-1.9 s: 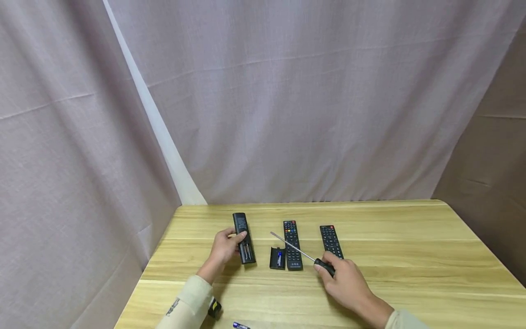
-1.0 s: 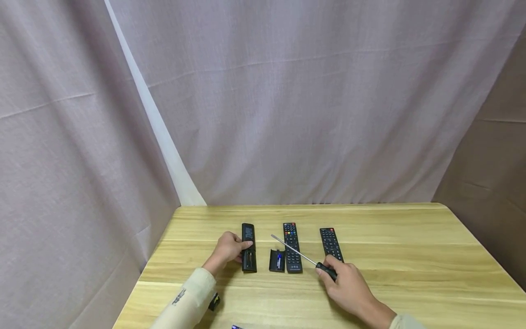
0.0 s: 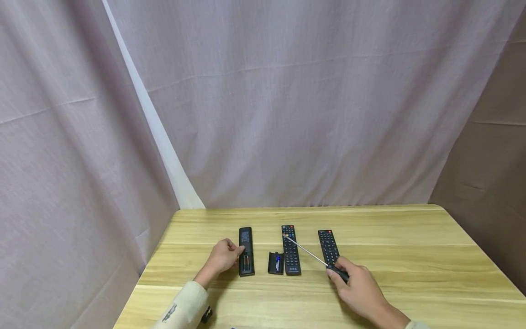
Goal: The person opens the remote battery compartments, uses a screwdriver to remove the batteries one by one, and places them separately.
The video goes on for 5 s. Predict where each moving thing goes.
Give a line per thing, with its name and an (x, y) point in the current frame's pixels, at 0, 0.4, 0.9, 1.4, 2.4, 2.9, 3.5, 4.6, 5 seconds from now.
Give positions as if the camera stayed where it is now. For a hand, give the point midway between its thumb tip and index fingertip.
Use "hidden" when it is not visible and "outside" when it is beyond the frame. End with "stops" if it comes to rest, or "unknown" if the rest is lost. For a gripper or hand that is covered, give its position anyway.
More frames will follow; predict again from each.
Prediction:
screwdriver with black and yellow handle: (324, 264) (336, 262) (351, 262) (378, 257) (382, 257) (391, 254) (401, 251) stops
right hand: (337, 271) (348, 270) (363, 270) (390, 265) (392, 263) (402, 260) (411, 259) (367, 255) (367, 258)

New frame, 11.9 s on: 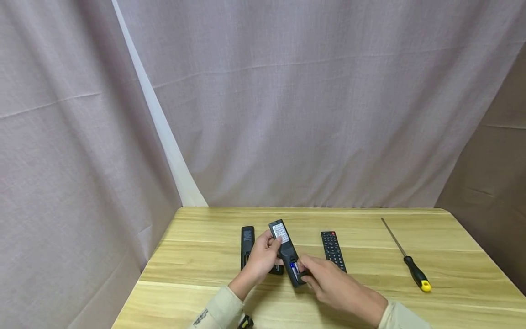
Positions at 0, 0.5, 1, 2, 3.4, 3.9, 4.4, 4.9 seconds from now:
black remote with colored buttons and white label: (288, 252) (278, 251) (273, 250) (274, 251) (274, 251) (273, 251) stops
narrow black battery cover with white sticker: (306, 272) (308, 267) (312, 269) (313, 275) (316, 265) stops
left hand: (292, 234) (282, 234) (276, 233) (277, 233) (278, 234) (276, 233) stops
right hand: (309, 274) (313, 265) (322, 271) (320, 285) (329, 272) (336, 263) (349, 274) (387, 261)

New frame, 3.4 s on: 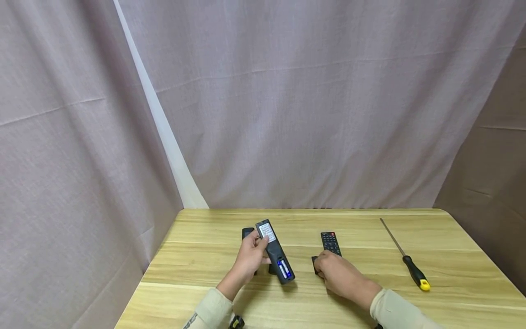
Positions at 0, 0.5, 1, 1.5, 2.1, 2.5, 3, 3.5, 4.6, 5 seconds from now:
black remote with colored buttons and white label: (275, 251) (273, 251) (271, 250) (270, 250) (270, 249) (275, 253) (274, 252) (274, 242) (267, 227) (265, 225)
screwdriver with black and yellow handle: (404, 254) (404, 254) (404, 254) (404, 254) (403, 254) (404, 255) (407, 252) (384, 241) (339, 262) (339, 262)
left hand: (278, 234) (276, 234) (274, 234) (273, 234) (273, 234) (277, 237) (278, 239) (280, 234) (272, 220) (268, 218)
right hand: (329, 272) (336, 263) (349, 274) (386, 260) (417, 269) (418, 268) (424, 259) (398, 248) (356, 270) (356, 272)

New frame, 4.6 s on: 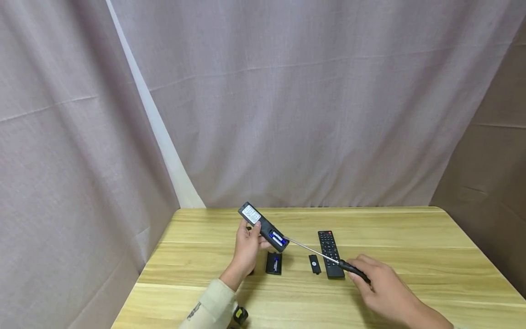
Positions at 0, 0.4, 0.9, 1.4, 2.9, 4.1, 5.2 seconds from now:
screwdriver with black and yellow handle: (335, 261) (335, 261) (332, 261) (330, 260) (331, 267) (327, 271) (330, 275)
right hand: (353, 269) (353, 271) (349, 267) (348, 265) (348, 272) (345, 279) (344, 282)

